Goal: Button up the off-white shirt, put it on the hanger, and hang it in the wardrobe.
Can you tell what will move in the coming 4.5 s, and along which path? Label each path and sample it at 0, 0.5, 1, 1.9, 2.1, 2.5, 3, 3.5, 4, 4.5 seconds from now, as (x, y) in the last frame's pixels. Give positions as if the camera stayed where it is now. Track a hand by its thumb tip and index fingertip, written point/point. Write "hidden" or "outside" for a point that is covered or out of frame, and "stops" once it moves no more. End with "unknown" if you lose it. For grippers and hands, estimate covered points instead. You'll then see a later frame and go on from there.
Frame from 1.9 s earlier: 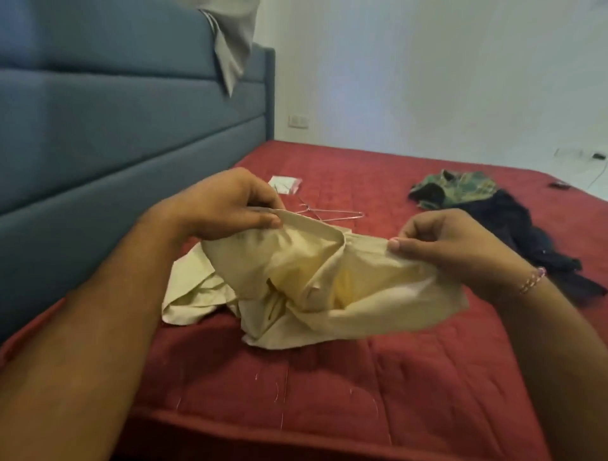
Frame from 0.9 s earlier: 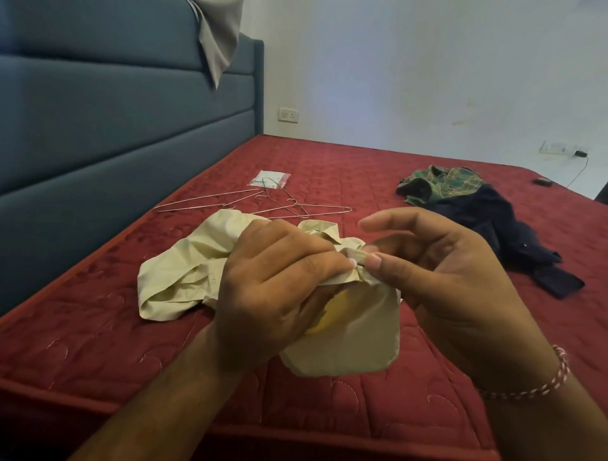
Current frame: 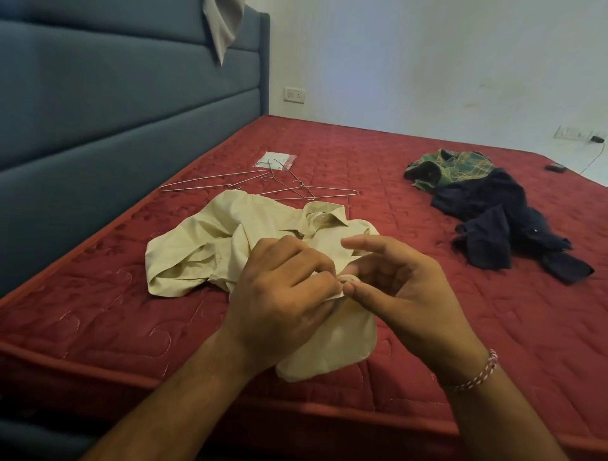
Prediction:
off-white shirt: (275, 228) (279, 243) (270, 255) (283, 302) (290, 308) (276, 313) (285, 299) (274, 298) (276, 288) (289, 302)
wire hanger: (309, 192) (309, 192) (309, 192) (309, 192) (309, 192) (309, 192) (302, 194) (257, 191) (277, 194) (342, 178)
left hand: (345, 278)/(328, 284) (331, 288)/(333, 283) (327, 290)/(331, 284) (305, 283)/(306, 256) (296, 291)/(294, 295) (267, 213)/(276, 210) (279, 208)/(268, 193) (228, 210)/(214, 192) (188, 178)/(197, 166) (271, 170)/(266, 119)
right hand: (343, 285)/(345, 241) (342, 284)/(350, 253) (338, 292)/(343, 282) (366, 262)/(369, 252) (347, 219)/(349, 211) (307, 249)/(303, 240) (312, 242)/(316, 231) (330, 247)/(324, 227) (368, 197)/(352, 174) (374, 147)/(361, 170)

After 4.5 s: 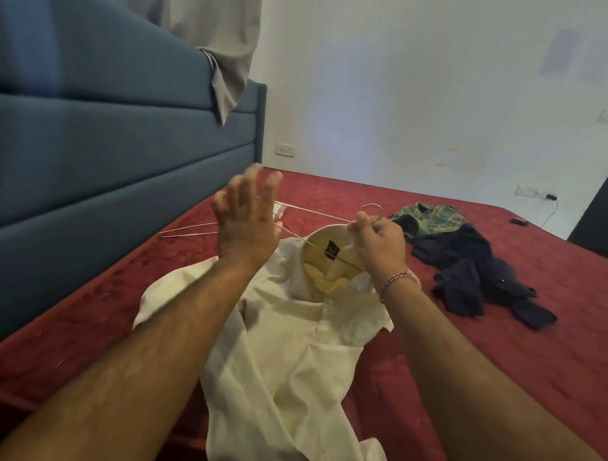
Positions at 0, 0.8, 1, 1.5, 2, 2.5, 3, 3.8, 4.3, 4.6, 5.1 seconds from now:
off-white shirt: (285, 347) (285, 353) (287, 353) (292, 362) (287, 363) (284, 371) stops
wire hanger: (333, 233) (345, 255) (342, 261) (310, 278) (304, 276) (301, 285) stops
left hand: (272, 225)/(270, 184) (267, 249)/(274, 251) (261, 254)/(269, 254) (295, 274)/(296, 281) (301, 299)/(309, 283) (301, 307)/(294, 310) (302, 300)/(295, 302) (302, 301)/(298, 305) (301, 302)/(300, 302) (301, 306)/(302, 305) (295, 303)/(299, 309)
right hand: (360, 210)/(349, 227) (375, 241)/(377, 258) (365, 244)/(366, 263) (315, 285)/(320, 269) (326, 276)/(325, 303) (320, 296)/(322, 287) (309, 305)/(318, 277) (305, 305)/(322, 271) (304, 308)/(321, 270) (306, 310)/(309, 286) (306, 311)/(303, 296)

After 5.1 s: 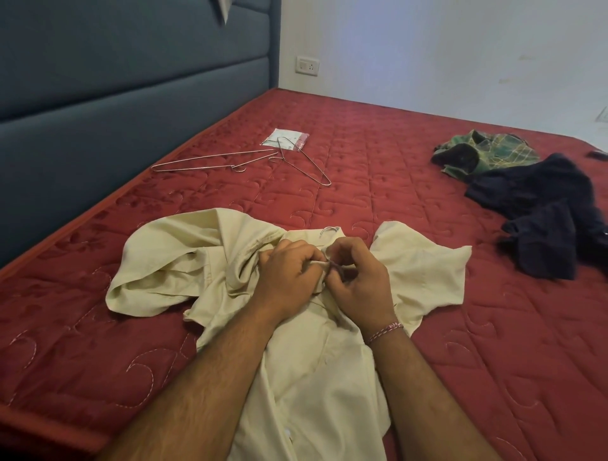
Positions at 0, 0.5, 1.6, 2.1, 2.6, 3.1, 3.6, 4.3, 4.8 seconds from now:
off-white shirt: (304, 347) (303, 345) (310, 356) (311, 357) (318, 342) hidden hidden hidden hidden
wire hanger: (330, 238) (330, 238) (330, 238) (330, 238) (354, 245) hidden hidden hidden hidden
left hand: (320, 262)/(325, 268) (322, 259)/(328, 269) (336, 272)/(332, 250) (340, 292)/(344, 275) (315, 239)/(307, 234) unknown
right hand: (334, 271)/(331, 252) (331, 271)/(335, 256) (349, 268)/(352, 241) (365, 225)/(356, 218) (361, 221)/(362, 222) unknown

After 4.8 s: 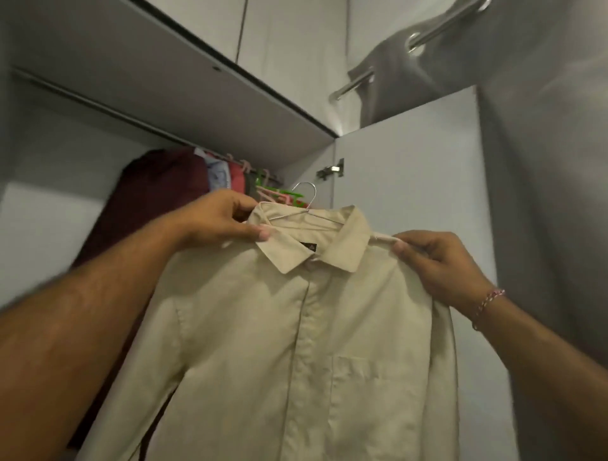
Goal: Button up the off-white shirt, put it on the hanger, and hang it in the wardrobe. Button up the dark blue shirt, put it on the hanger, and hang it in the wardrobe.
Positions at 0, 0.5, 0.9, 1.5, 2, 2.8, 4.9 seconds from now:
off-white shirt: (299, 352) (191, 298) (137, 249) (127, 242) (118, 290) hidden hidden
wire hanger: (306, 213) (200, 180) (160, 142) hidden hidden hidden hidden
left hand: (269, 239)/(272, 235) (54, 226)/(46, 236) (106, 185)/(99, 183) (117, 191)/(104, 189) (75, 237)/(88, 204) unknown
right hand: (396, 244)/(385, 251) (260, 206)/(252, 201) (183, 166)/(181, 159) (159, 151)/(162, 151) (121, 225)/(125, 193) unknown

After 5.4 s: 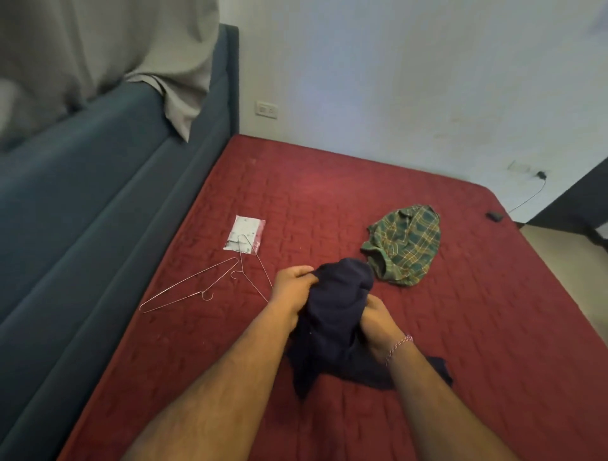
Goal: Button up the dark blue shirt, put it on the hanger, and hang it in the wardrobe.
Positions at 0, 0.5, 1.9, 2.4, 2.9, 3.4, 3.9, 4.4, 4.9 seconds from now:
dark blue shirt: (337, 323) (361, 326) (367, 333) (333, 274) (299, 232) (349, 258) (398, 300) (358, 425) (268, 340)
left hand: (317, 282)/(321, 274) (355, 247)/(382, 242) (393, 197)/(409, 199) (342, 158)/(357, 151) (266, 179)/(275, 175) (246, 130)/(247, 143) (315, 139)/(316, 135) (396, 235)/(417, 257) (246, 176)/(307, 171)
right hand: (345, 307)/(337, 304) (408, 280)/(406, 263) (412, 189)/(417, 176) (386, 144)/(378, 123) (434, 89)/(433, 118) (503, 155)/(507, 138) outside/(596, 223) (389, 272)/(384, 273) (335, 232)/(323, 227)

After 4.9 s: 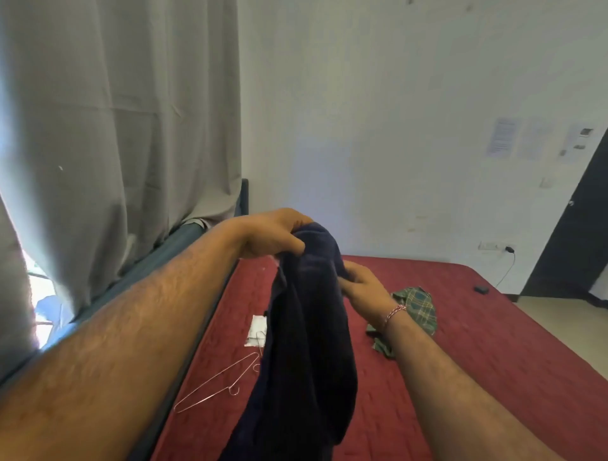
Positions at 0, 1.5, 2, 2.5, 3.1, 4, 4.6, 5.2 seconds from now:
dark blue shirt: (304, 352) (337, 338) (341, 424) (287, 411) (289, 437) outside outside outside
left hand: (294, 256)/(314, 252) (344, 173)/(323, 198) (226, 293)/(239, 293) (224, 306)/(218, 318) (284, 363)/(285, 361) outside outside outside
right hand: (330, 280)/(324, 279) (371, 305)/(370, 307) (399, 328)/(417, 343) (366, 342)/(375, 347) (346, 384)/(341, 378) outside outside outside

